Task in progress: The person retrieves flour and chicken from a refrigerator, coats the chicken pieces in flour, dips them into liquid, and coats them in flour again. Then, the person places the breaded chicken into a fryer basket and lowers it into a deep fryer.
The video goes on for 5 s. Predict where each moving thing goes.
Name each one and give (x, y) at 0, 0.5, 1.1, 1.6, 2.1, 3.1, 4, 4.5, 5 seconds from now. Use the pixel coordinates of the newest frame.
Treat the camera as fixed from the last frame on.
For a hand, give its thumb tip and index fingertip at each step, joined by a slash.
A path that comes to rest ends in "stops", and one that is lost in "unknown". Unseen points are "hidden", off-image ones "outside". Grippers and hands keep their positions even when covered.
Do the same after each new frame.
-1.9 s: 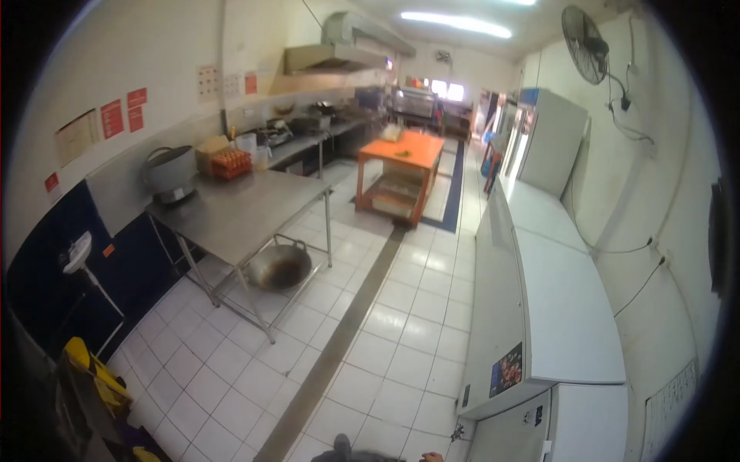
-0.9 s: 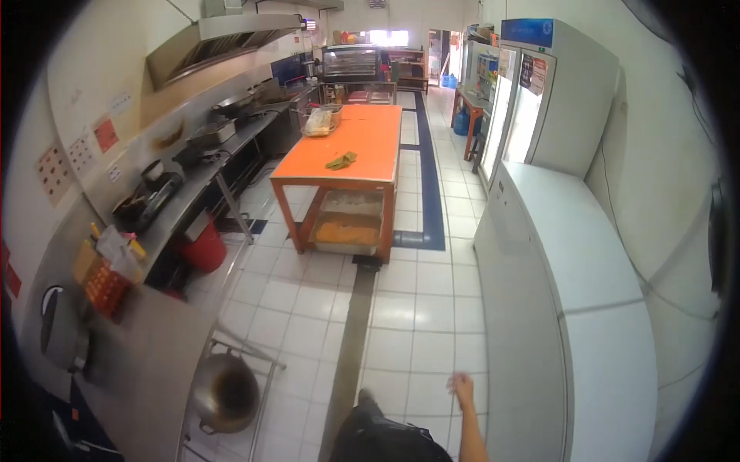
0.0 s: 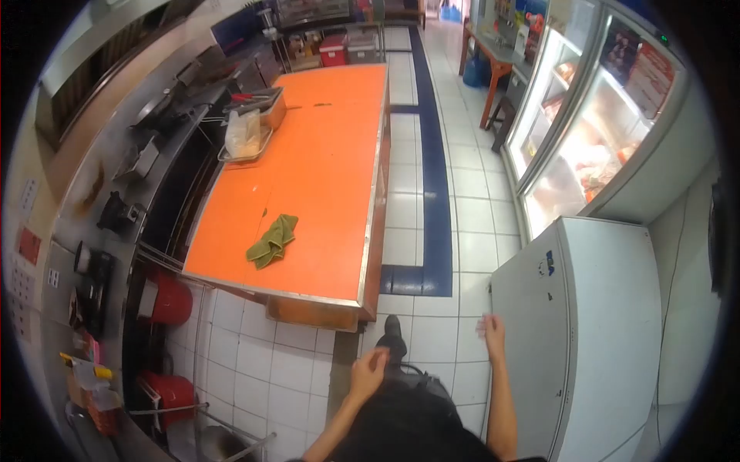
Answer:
large steel flour pan: hidden hidden (331, 237) (376, 232) (399, 179) (363, 103) (345, 97) (366, 81) hidden
left hand: (382, 353)/(384, 349) (384, 193)/(367, 177) (374, 202)/(357, 192) (372, 204)/(357, 194) (374, 195)/(363, 183) (332, 164)/(333, 168) (359, 117)/(359, 118) (385, 96)/(382, 103) unknown
right hand: (484, 321)/(480, 322) (441, 226)/(441, 231) (360, 240)/(365, 244) (399, 235)/(399, 237) (426, 184)/(429, 187) (428, 117)/(429, 119) (411, 105)/(411, 109) (534, 120)/(534, 123) unknown

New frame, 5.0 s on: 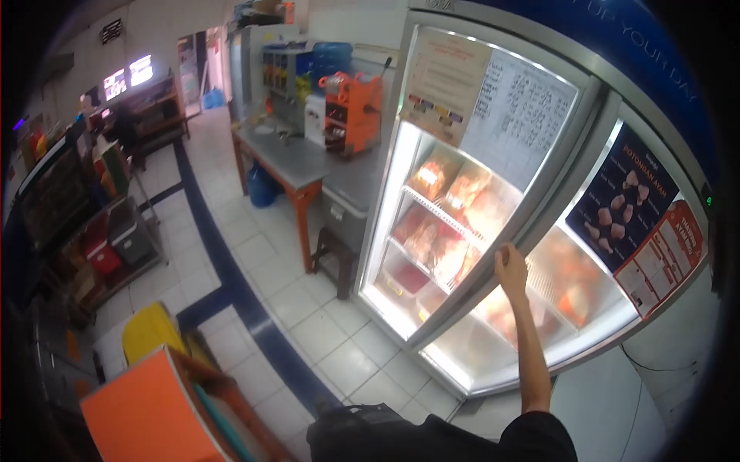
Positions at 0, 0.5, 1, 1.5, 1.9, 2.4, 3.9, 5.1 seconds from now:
glass fridge door with paper notices: (457, 191) (457, 191) (464, 178) (334, 138) (396, 121) (396, 121) (396, 121) hidden
clear plastic chicken bag: hidden hidden hidden (488, 215) (495, 193) (475, 192) (501, 305) outside

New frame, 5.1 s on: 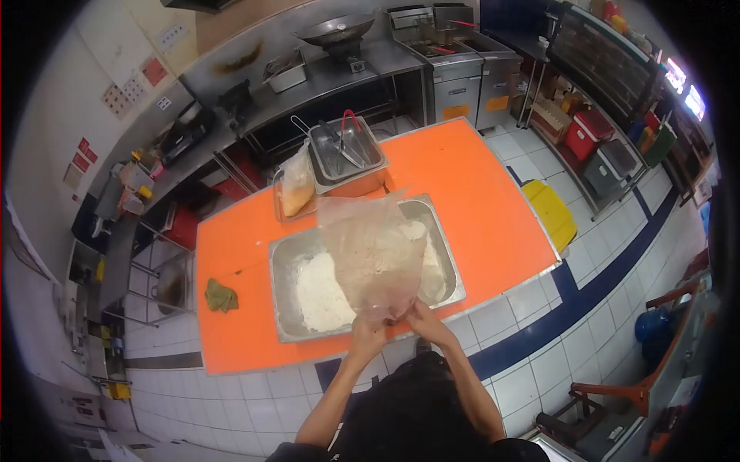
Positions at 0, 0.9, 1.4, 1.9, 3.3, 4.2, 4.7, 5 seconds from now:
clear plastic chicken bag: (375, 254) (339, 240) (327, 246) (301, 249) (639, 299) (630, 249) hidden hidden
left hand: (385, 321)/(388, 305) (332, 273)/(324, 270) (309, 266)/(302, 263) (289, 281)/(281, 277) (595, 279)/(595, 274) (580, 191)/(577, 190) (591, 178)/(587, 172) (599, 225)/(594, 218)
right hand: (398, 312)/(396, 293) (341, 283)/(335, 283) (327, 285)/(327, 292) (339, 290)/(323, 304) (634, 320)/(637, 319) (628, 255)/(628, 258) (590, 252)/(590, 252) (595, 325)/(591, 329)

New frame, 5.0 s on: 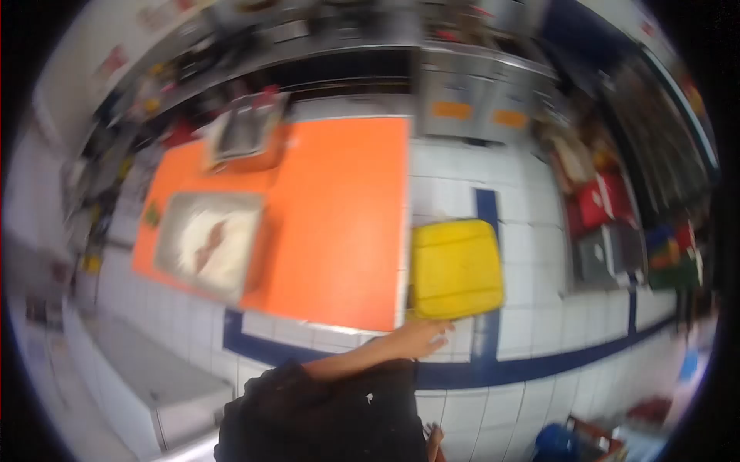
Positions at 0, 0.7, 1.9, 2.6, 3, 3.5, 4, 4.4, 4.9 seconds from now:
left hand: (444, 341)/(450, 327) (229, 278)/(228, 268) (203, 250)/(210, 242) (199, 241)/(199, 226) (204, 252)/(212, 252) (195, 235)/(200, 229) (209, 234)/(216, 230) (198, 252)/(202, 246) (195, 245)/(205, 240)
right hand: (436, 422)/(433, 421) (335, 319)/(335, 320) (190, 256)/(189, 252) (186, 260)/(186, 254) (189, 243)/(190, 237) (187, 254)/(192, 253) (179, 261)/(180, 261) (181, 268)/(183, 268) (167, 277)/(171, 278)

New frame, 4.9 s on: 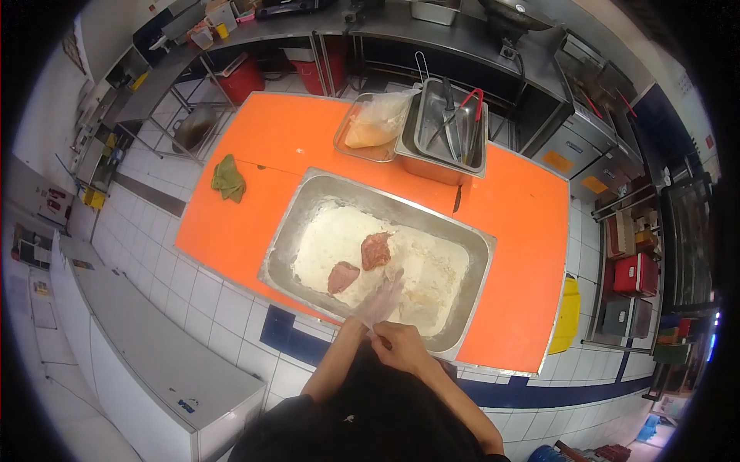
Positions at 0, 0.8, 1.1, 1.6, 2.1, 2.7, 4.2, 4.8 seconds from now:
large steel flour pan: (377, 261) (378, 268) (383, 271) (400, 287) (400, 285) (404, 281) stops
raw chicken piece: (375, 251) (375, 251) (375, 251) (375, 251) (375, 251) (375, 251) (468, 313) (454, 321)
raw chicken piece: (342, 277) (342, 277) (342, 277) (342, 277) (387, 300) (451, 329) (449, 330) (439, 335)
left hand: (392, 278)/(395, 268) (388, 248)/(384, 246) (401, 295)/(404, 287) (362, 253)/(358, 247) (399, 302)/(390, 298) (405, 336)/(415, 320) (482, 321)/(478, 311) (456, 332)/(461, 326)
right hand: (374, 337)/(381, 339) (463, 308)/(468, 315) (469, 314)/(471, 321) (486, 333)/(488, 341) (486, 334)/(487, 337) (486, 332)/(486, 332) stops

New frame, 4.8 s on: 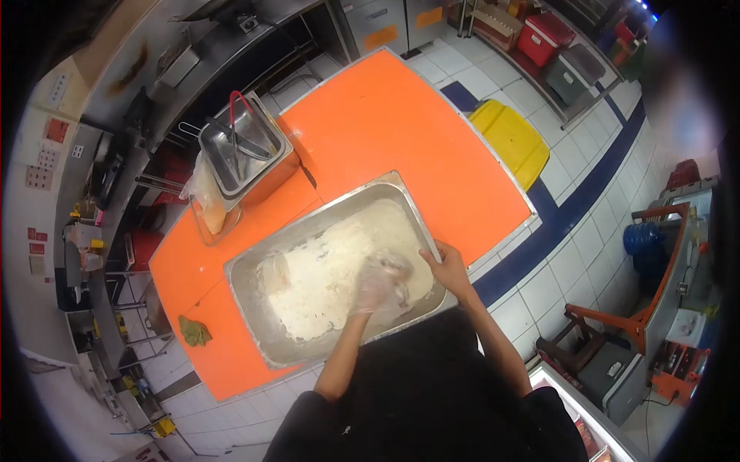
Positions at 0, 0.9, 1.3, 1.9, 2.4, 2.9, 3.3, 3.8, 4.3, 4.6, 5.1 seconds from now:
large steel flour pan: (335, 273) (473, 206) (490, 143) (448, 45) (431, 94) (412, 89) (379, 76) (380, 91) (357, 76) (339, 72) (320, 75)
steel tray holding knife and tongs: (242, 146) (242, 146) (242, 146) (242, 146) (242, 146) (242, 146) (242, 146) (242, 146) (242, 146) (241, 144) (219, 140)
right hand: (422, 251)/(424, 245) (494, 173)/(489, 170) (573, 197)/(569, 200) (611, 166)/(608, 169) (571, 72)/(569, 75) (483, 13)/(482, 15) (407, 6)/(408, 8) (276, 32)/(278, 35) (223, 92)/(226, 97) (226, 111)/(226, 112) (188, 128)/(189, 135)

